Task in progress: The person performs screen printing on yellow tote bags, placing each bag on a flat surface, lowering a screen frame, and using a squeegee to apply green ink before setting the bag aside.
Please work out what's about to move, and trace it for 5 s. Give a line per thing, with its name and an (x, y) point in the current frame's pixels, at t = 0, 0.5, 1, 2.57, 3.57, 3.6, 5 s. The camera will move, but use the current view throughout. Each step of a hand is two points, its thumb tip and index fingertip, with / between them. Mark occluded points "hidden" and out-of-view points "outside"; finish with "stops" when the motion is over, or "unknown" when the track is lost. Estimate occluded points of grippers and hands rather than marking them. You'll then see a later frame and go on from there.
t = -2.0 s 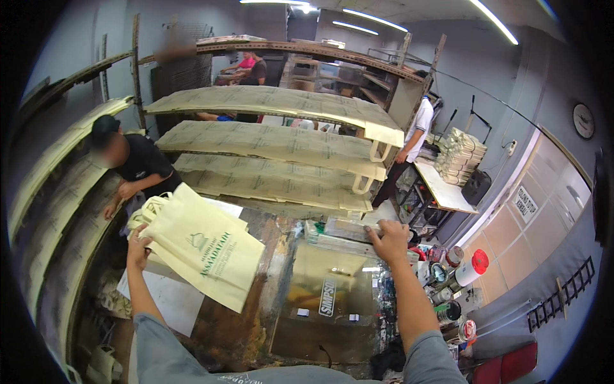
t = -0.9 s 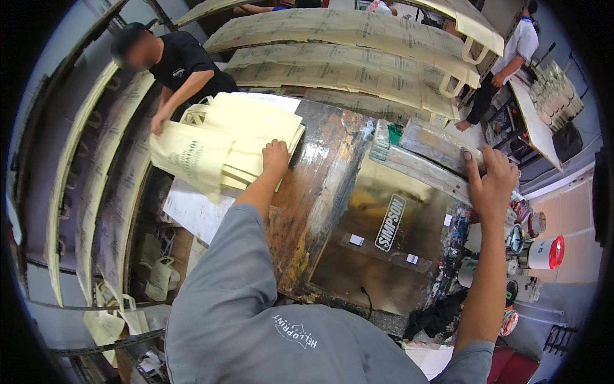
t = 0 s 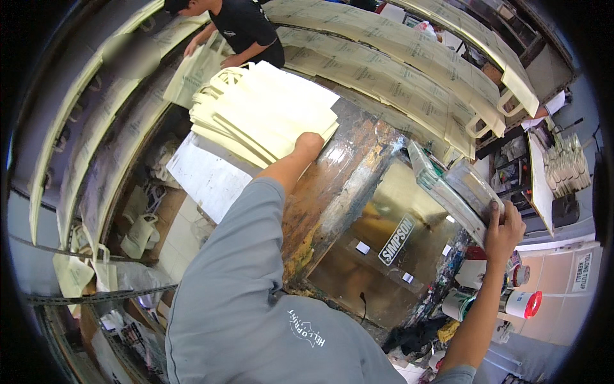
screen printing frame with green mesh: (446, 197) (449, 193) (464, 200) (458, 181) (416, 225) (416, 224) (414, 219)
wooden squeegee: (475, 192) (478, 180) (479, 178) (478, 168) (433, 196) (435, 192) (461, 218)
yellow tote bag: (278, 110) (296, 115) (385, 211) (366, 194) stops
left hand: (310, 145)/(310, 146) (329, 150)/(326, 146) (427, 244)/(425, 236) (391, 218)/(385, 203) (341, 226)/(354, 240) (341, 226)/(354, 241) (344, 231)/(357, 242)
right hand: (494, 203)/(502, 203) (497, 194)/(505, 194) (494, 186)/(504, 186) (500, 177)/(504, 194) (436, 226)/(453, 214) (439, 220)/(455, 207) (455, 234)/(466, 231)

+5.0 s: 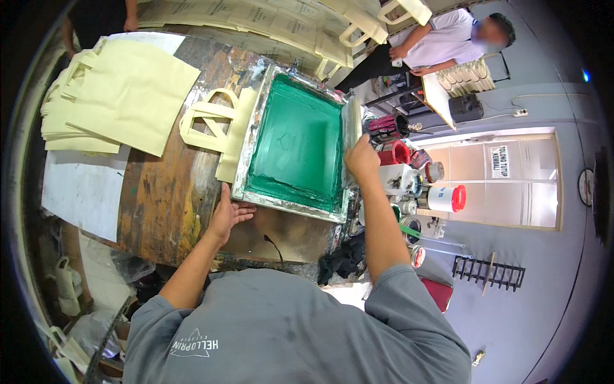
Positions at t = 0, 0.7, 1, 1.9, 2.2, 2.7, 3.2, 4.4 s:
wooden squeegee: (353, 130) (351, 155) (350, 162) (292, 169) (291, 181) (294, 173) (304, 98) (308, 105)
left hand: (223, 182)/(244, 187) (223, 184)/(250, 190) (223, 182)/(247, 186) (213, 179)/(241, 190) (215, 176)/(242, 188) (216, 177)/(241, 188) (208, 183)/(236, 198) (298, 108)/(287, 95)
right hand: (351, 148)/(363, 143) (346, 170)/(362, 161) (344, 172)/(361, 165) (320, 189)/(322, 172) (317, 196)/(317, 179) (305, 187)/(309, 167) (317, 112)/(322, 94) (323, 124)/(326, 111)

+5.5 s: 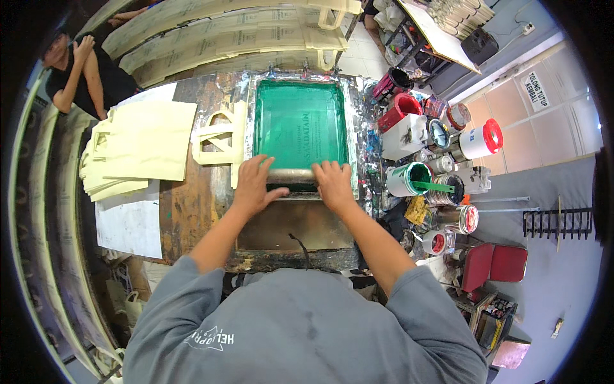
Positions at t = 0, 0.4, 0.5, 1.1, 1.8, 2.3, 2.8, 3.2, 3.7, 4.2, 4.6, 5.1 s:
screen printing frame with green mesh: (300, 132) (299, 136) (299, 135) (297, 90) (296, 89) (288, 77) (282, 68) (292, 123) (298, 130) (295, 141) (297, 133) (297, 133)
wooden squeegee: (296, 177) (294, 183) (293, 184) (292, 58) (295, 58) (287, 46) (287, 39) (294, 144) (300, 176) (294, 95) (294, 87) (295, 114)
yellow tote bag: (237, 142) (237, 142) (237, 142) (237, 142) (239, 140) (157, 146) stops
left hand: (282, 190)/(265, 162) (258, 208)/(240, 184) (256, 205)/(238, 183) (250, 175)/(225, 172) (162, 136)/(161, 139) (309, 204)/(298, 165) (330, 201)/(317, 163) (218, 172)/(255, 170) (230, 185)/(262, 184) (233, 187)/(263, 198) (292, 92)/(278, 75) (294, 119)/(273, 114)
right hand: (321, 185)/(316, 169) (320, 190)/(312, 174) (320, 191)/(313, 171) (313, 61)/(341, 54) (313, 56)/(342, 53) (310, 38)/(341, 44) (315, 39)/(344, 35) (329, 155)/(329, 129) (327, 186)/(325, 169) (318, 107)/(316, 90) (314, 99)/(312, 83) (318, 118)/(315, 110)

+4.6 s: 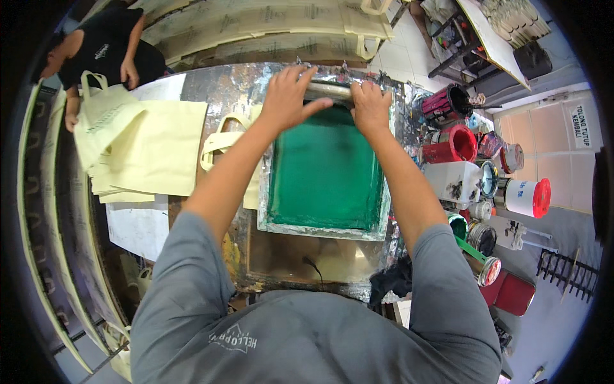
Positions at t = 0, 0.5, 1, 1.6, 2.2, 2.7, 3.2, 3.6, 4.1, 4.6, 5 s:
screen printing frame with green mesh: (326, 161) (326, 161) (326, 161) (330, 157) (312, 140) (301, 105) (314, 114) (340, 115) (308, 93) (322, 147) (330, 153)
wooden squeegee: (331, 92) (329, 126) (324, 201) (315, 222) (322, 98) (315, 60) (332, 81) (340, 73) (316, 58) (328, 156) (324, 197)
yellow tote bag: (235, 144) (235, 144) (235, 144) (235, 144) (235, 144) (317, 150) (225, 157) (157, 151) stops
left hand: (328, 104)/(310, 78) (327, 134)/(301, 124) (321, 206)/(297, 194) (267, 232)/(258, 203) (271, 183)/(237, 169) (257, 176)/(246, 175) (144, 158)/(140, 150) (255, 203)/(234, 170) (344, 248)/(343, 208) (199, 203)/(259, 173) (238, 209)/(275, 201)
right hand: (354, 107)/(354, 87) (356, 135)/(353, 125) (349, 206)/(349, 198) (329, 237)/(340, 220) (366, 112)/(411, 119) (371, 67)/(419, 80) (376, 95)/(418, 101) (369, 79)/(417, 88) (371, 49)/(407, 57) (367, 179)/(381, 149) (354, 215)/(359, 191)

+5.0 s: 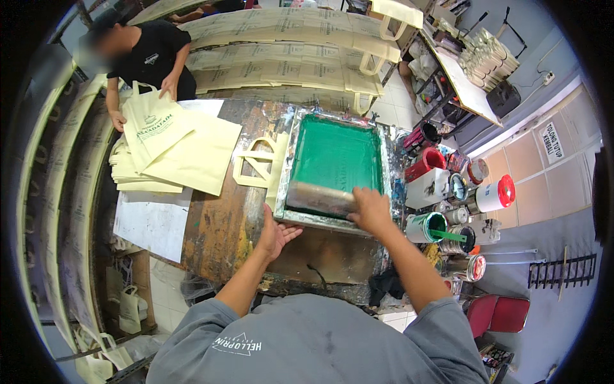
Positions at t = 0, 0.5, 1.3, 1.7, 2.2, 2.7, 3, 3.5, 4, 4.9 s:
screen printing frame with green mesh: (336, 168) (336, 175) (335, 169) (335, 169) (335, 169) (334, 174) (335, 174) (335, 142) (347, 115) (342, 119)
wooden squeegee: (331, 201) (335, 150) (341, 126) (337, 153) (329, 214) (324, 219) (324, 221) (353, 123) (353, 92) (348, 95)
yellow tote bag: (275, 165) (275, 165) (275, 165) (275, 165) (275, 165) (275, 165) (275, 165) (275, 165) (322, 175) (99, 112)
left hand: (263, 203)/(289, 208) (260, 210)/(284, 219) (338, 132)/(322, 123) (334, 157)/(318, 148) (327, 214)/(313, 201) (289, 235)/(274, 200) (289, 236)/(277, 204) (298, 177)/(270, 153) (269, 170)/(262, 169) (346, 251)/(346, 215)
right hand: (354, 216)/(358, 195) (352, 163)/(354, 150) (354, 142)/(354, 127) (352, 167)/(353, 151) (348, 222)/(349, 208) (336, 231)/(344, 216) (332, 233)/(344, 218) (369, 131)/(390, 133) (371, 92)/(394, 103) (370, 101)/(394, 108)

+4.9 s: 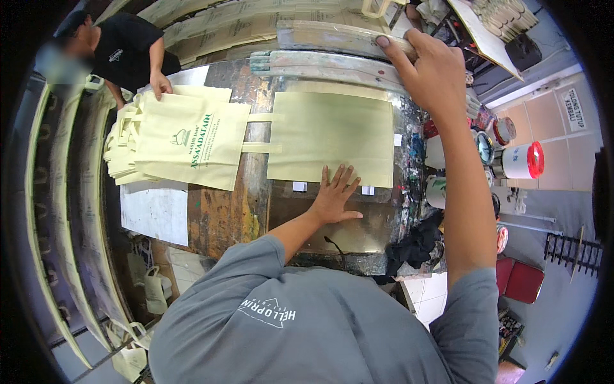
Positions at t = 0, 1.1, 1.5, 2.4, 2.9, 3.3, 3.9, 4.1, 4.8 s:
screen printing frame with green mesh: (341, 70) (343, 127) (339, 134) (341, 131) (341, 131) (341, 131) (343, 127) (342, 105) (335, 82)
wooden squeegee: (345, 39) (341, 171) (339, 118) (337, 83) (339, 132) (336, 167) (337, 174) (343, 110) (333, 49)
left hand: (360, 217)/(359, 177) (264, 179)/(295, 179) (264, 183)/(293, 187) (339, 87)/(313, 78) (340, 138)/(312, 128) (334, 180)/(311, 161) (295, 196)/(278, 167) (297, 151)/(264, 122) (291, 144)/(274, 134)
right hand: (375, 45)/(409, 53) (365, 186)/(365, 167) (362, 130)/(361, 118) (360, 94)/(353, 75) (362, 143)/(358, 126) (360, 182)/(357, 165) (360, 185)/(359, 165) (366, 128)/(389, 112) (370, 51)/(398, 58)

